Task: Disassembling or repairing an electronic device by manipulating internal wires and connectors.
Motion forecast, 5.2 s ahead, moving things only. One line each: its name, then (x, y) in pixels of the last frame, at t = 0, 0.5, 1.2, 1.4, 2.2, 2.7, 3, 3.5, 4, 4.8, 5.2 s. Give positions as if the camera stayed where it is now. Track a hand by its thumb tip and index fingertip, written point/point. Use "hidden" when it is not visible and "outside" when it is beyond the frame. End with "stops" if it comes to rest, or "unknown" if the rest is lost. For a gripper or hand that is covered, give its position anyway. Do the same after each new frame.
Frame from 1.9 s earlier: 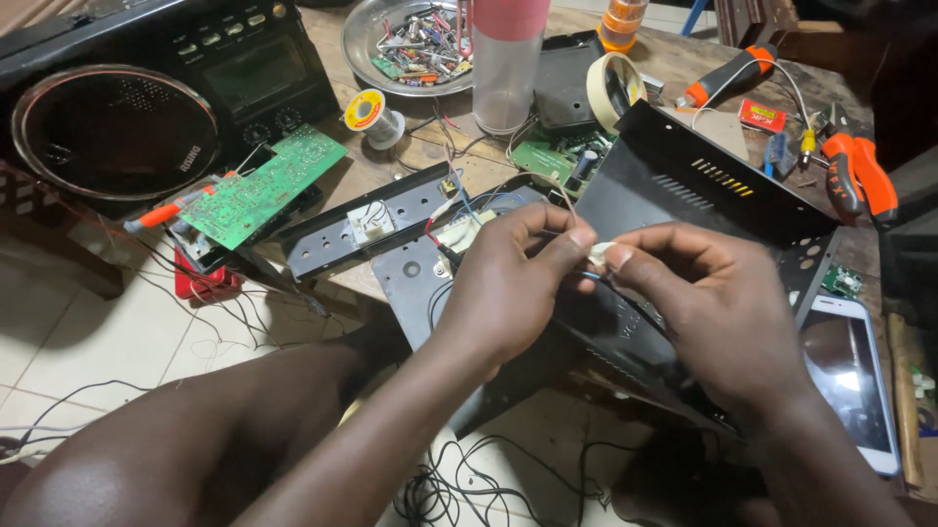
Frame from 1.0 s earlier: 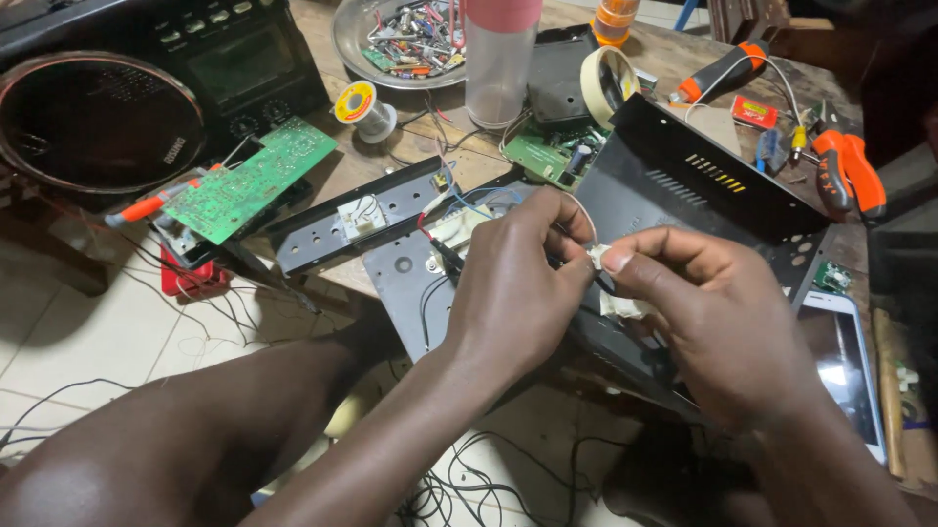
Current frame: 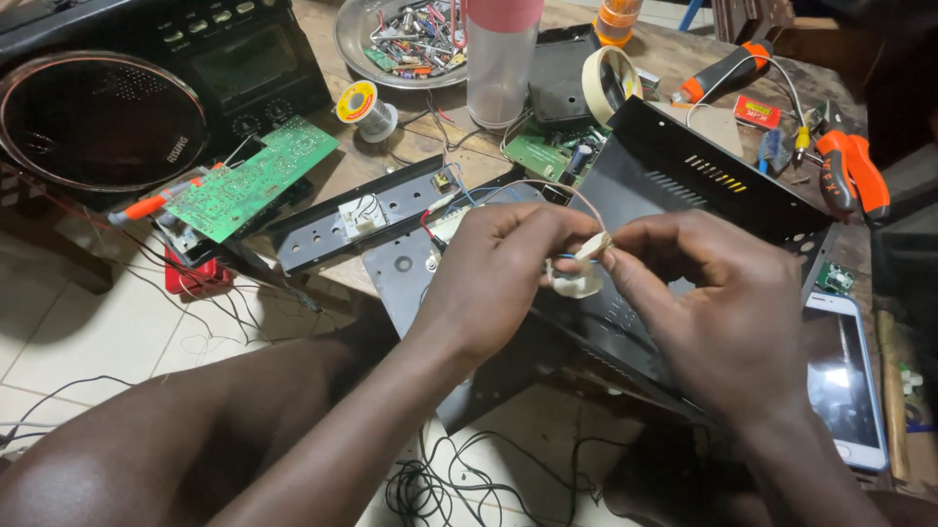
crumpled strip of cream masking tape: (583, 266) (569, 281) (574, 286) (572, 296) (582, 307) (598, 298) (597, 296) (588, 288) (580, 290) (579, 255) (574, 263)
thin brown wire: (572, 192) (589, 208) (589, 196) (583, 201) (578, 207) (579, 210) (597, 221) (597, 211) (567, 190) (537, 175) (558, 171)
thin blue wire: (566, 256) (588, 266) hidden hidden hidden (502, 203) (505, 204) hidden hidden hidden hidden
left hand: (571, 228)/(602, 247) (577, 253)/(598, 242) (580, 247)/(584, 247) (577, 253)/(586, 259) (574, 264)/(581, 261) (583, 264)/(588, 265) (586, 259)/(599, 251) (586, 250)/(591, 236) (584, 232)/(592, 241) (559, 212)/(557, 224) (567, 200)/(573, 211)
right hand: (620, 271)/(620, 246) (614, 269)/(615, 243) (618, 263)/(615, 240) (616, 268)/(609, 250) (613, 278)/(609, 257) (621, 266)/(611, 257) (642, 263)/(623, 260) (626, 262)/(616, 260) (594, 283)/(599, 248) (596, 284)/(559, 216) (595, 262)/(574, 206)

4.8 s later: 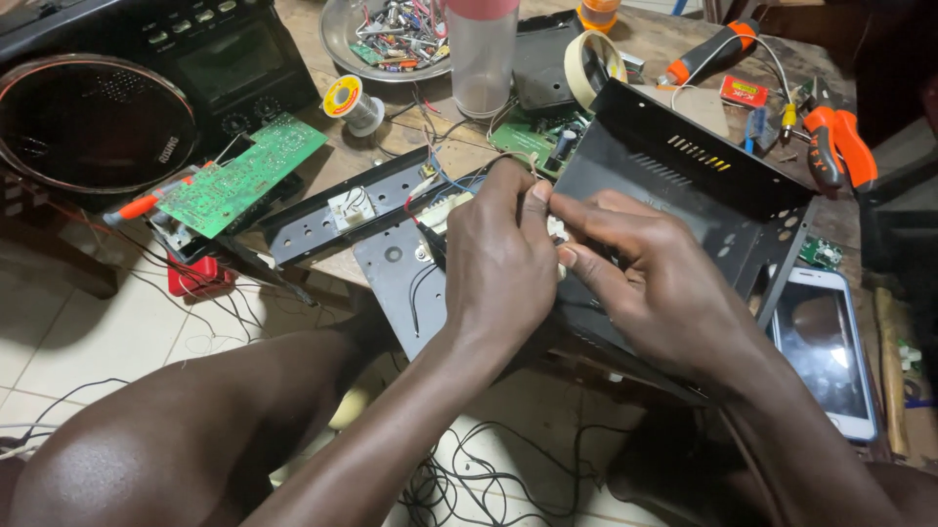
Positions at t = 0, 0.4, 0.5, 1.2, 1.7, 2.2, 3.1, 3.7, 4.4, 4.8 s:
crumpled strip of cream masking tape: (557, 234) (552, 243) (556, 250) (560, 240) (539, 269) (572, 230) (563, 229) (577, 234) (579, 220) (574, 206)
thin brown wire: (513, 158) (532, 153) (537, 152) (556, 182) (550, 172) (574, 189) (538, 163) (559, 181) (530, 192) (506, 165)
thin blue wire: hidden hidden hidden hidden hidden hidden hidden hidden (527, 186) (537, 158)
left hand: (535, 194)/(535, 206) (543, 182)/(550, 193) (554, 202)/(563, 190) (550, 248)/(559, 209) (534, 233)/(534, 154) (558, 237)/(573, 182) (546, 240)/(553, 199) (549, 225)/(561, 203) (558, 231)/(558, 235) (535, 203)/(535, 208)
right hand: (573, 262)/(536, 197) (572, 240)/(549, 187) (577, 233)/(557, 197) (566, 244)/(580, 231) (577, 246)/(566, 224) (582, 236)/(584, 218) (579, 252)/(571, 232) (597, 248)/(583, 215) (605, 232)/(609, 233) (597, 255)/(602, 240)

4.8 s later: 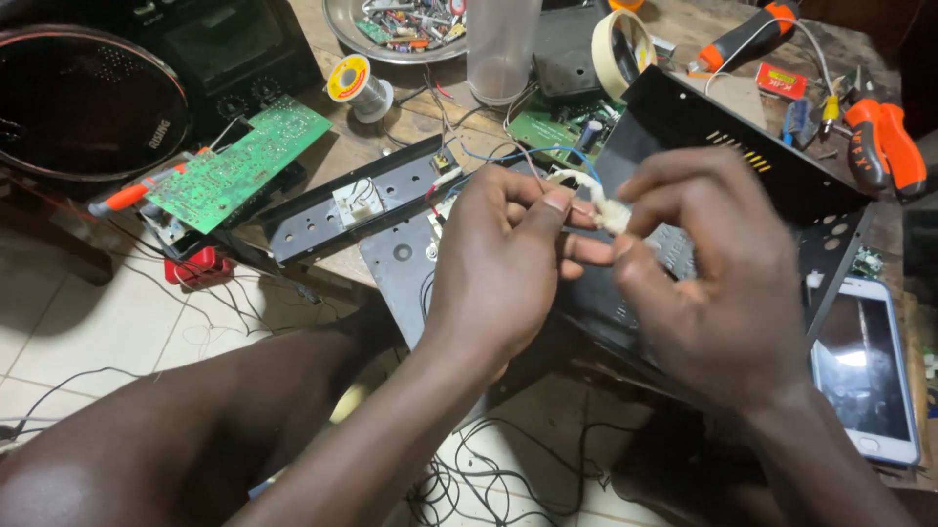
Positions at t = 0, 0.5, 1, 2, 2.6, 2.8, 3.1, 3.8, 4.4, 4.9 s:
crumpled strip of cream masking tape: (601, 205) (654, 241) (660, 253) (660, 253) (660, 253) (660, 253) (660, 253) (660, 253) hidden hidden
black power cord: hidden (633, 261) (582, 218) hidden hidden hidden (643, 285) (612, 256) (619, 263) (611, 290)
thin brown wire: (525, 155) (510, 141) (557, 194) (550, 147) hidden hidden hidden hidden hidden hidden
thin blue wire: (560, 149) (546, 135) (550, 155) (518, 162) hidden hidden hidden hidden hidden hidden
left hand: (556, 199)/(555, 203) (528, 172)/(529, 174) (563, 204)/(554, 191) (576, 231)/(579, 212) (562, 237)/(597, 207) (563, 227)/(588, 197) (567, 236)/(592, 224) (572, 247)/(584, 220) (589, 236)/(586, 230) (567, 238)/(600, 235)
right hand: (625, 260)/(632, 244) (692, 227)/(687, 206) (598, 234)/(594, 216) (610, 247)/(599, 221) (627, 255)/(617, 213) (623, 246)/(613, 218) (636, 253)/(648, 220) (620, 247)/(623, 238) (638, 231)/(627, 249) (623, 267)/(627, 259)

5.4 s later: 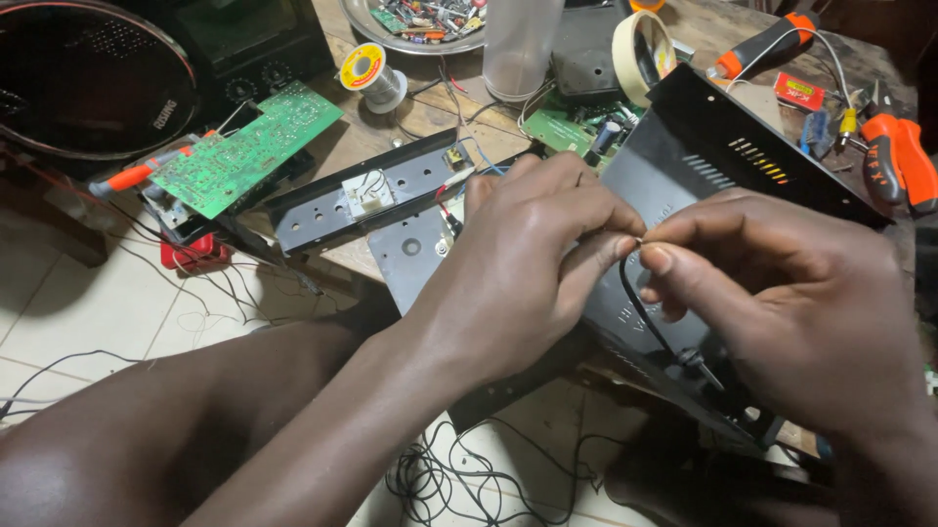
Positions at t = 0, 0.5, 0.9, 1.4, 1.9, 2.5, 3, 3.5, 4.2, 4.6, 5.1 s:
black power cord: (642, 310) (638, 313) (628, 308) (630, 311) (624, 245) (631, 271) (673, 316) (663, 326) (649, 308) (648, 302) (646, 294)
thin brown wire: hidden hidden hidden hidden (623, 226) (499, 88) (623, 215) (571, 217) (570, 236) (573, 226) (569, 243)
thin blue wire: hidden hidden hidden hidden hidden (568, 249) (633, 226) (635, 228) (638, 232) (635, 218) (513, 164)
left hand: (620, 245)/(627, 245) (619, 239)/(619, 246) (597, 251)/(609, 259) (601, 243)/(606, 249) (604, 229)/(614, 237) (521, 99)/(541, 97) (604, 231)/(623, 194) (604, 228)/(624, 208) (606, 235)/(609, 234) (602, 217)/(603, 221) (614, 233)/(623, 233)
right hand: (660, 267)/(650, 252) (661, 256)/(646, 266) (644, 277)/(655, 267) (647, 269)/(641, 265) (630, 267)/(635, 246) (628, 277)/(632, 266) (688, 245)/(655, 231) (648, 251)/(639, 248) (666, 247)/(663, 225) (641, 280)/(633, 262) (656, 239)/(652, 248)

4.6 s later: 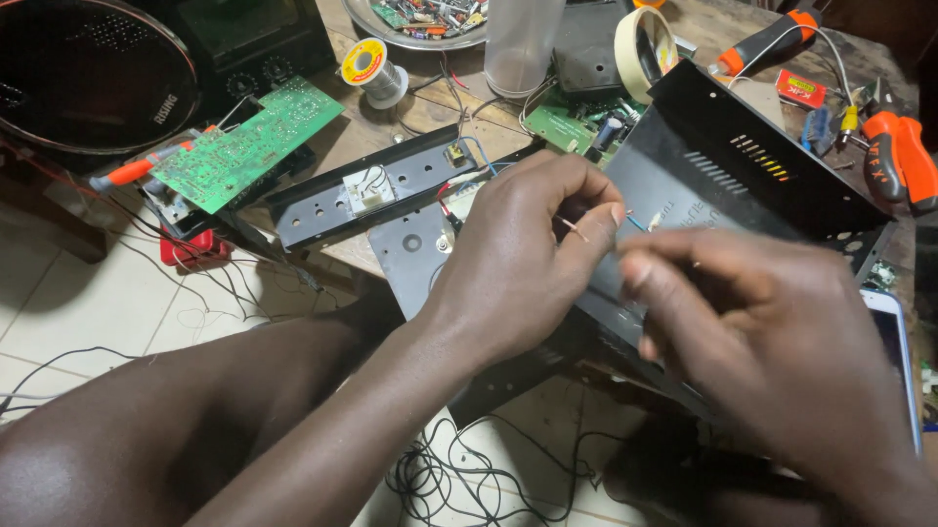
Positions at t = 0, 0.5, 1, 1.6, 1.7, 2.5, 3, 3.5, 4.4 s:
black power cord: (647, 304) (646, 297) (657, 308) (623, 314) (620, 312) (615, 304) (634, 306) (639, 297) (618, 289)
thin blue wire: (635, 221) (513, 167) (506, 172) (507, 166) (504, 167) (621, 251) (620, 244) (598, 210) (600, 236)
left hand: (602, 220)/(603, 224) (614, 236)/(623, 235) (619, 234)/(634, 237) (612, 237)/(614, 245) (614, 238)/(614, 244) (600, 239)/(603, 236) (599, 239)/(599, 251) (603, 244)/(600, 226) (594, 264)/(583, 258)
right hand: (641, 282)/(633, 265) (655, 242)/(651, 251) (662, 240)/(664, 237) (674, 227)/(646, 238) (662, 236)/(643, 233) (642, 246)/(626, 263) (638, 273)/(635, 259) (634, 237)/(639, 231) (616, 252)/(627, 255)

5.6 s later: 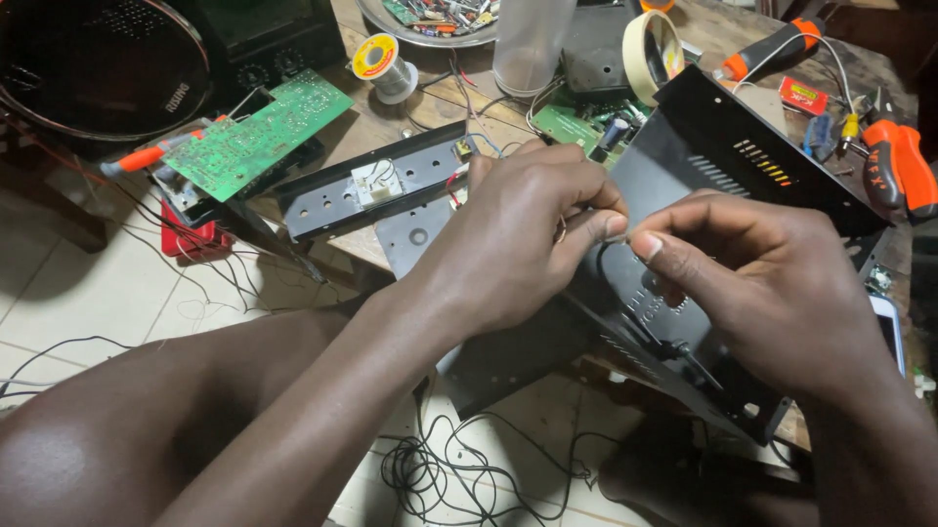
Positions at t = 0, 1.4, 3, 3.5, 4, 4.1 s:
black power cord: (616, 296) (809, 228) (800, 415) (878, 301) (899, 331) (905, 340)
thin brown wire: (561, 228) (639, 217) stops
thin blue wire: (621, 237) hidden (660, 278) stops
left hand: (611, 227)/(607, 228) (687, 249)/(666, 167) (870, 363)/(835, 331) (866, 322)/(853, 296) (872, 324)/(866, 294) (880, 337)/(879, 299)
right hand: (649, 253)/(637, 256) outside (834, 436)/(886, 330) (901, 446)/outside (907, 417)/outside (924, 391)/outside

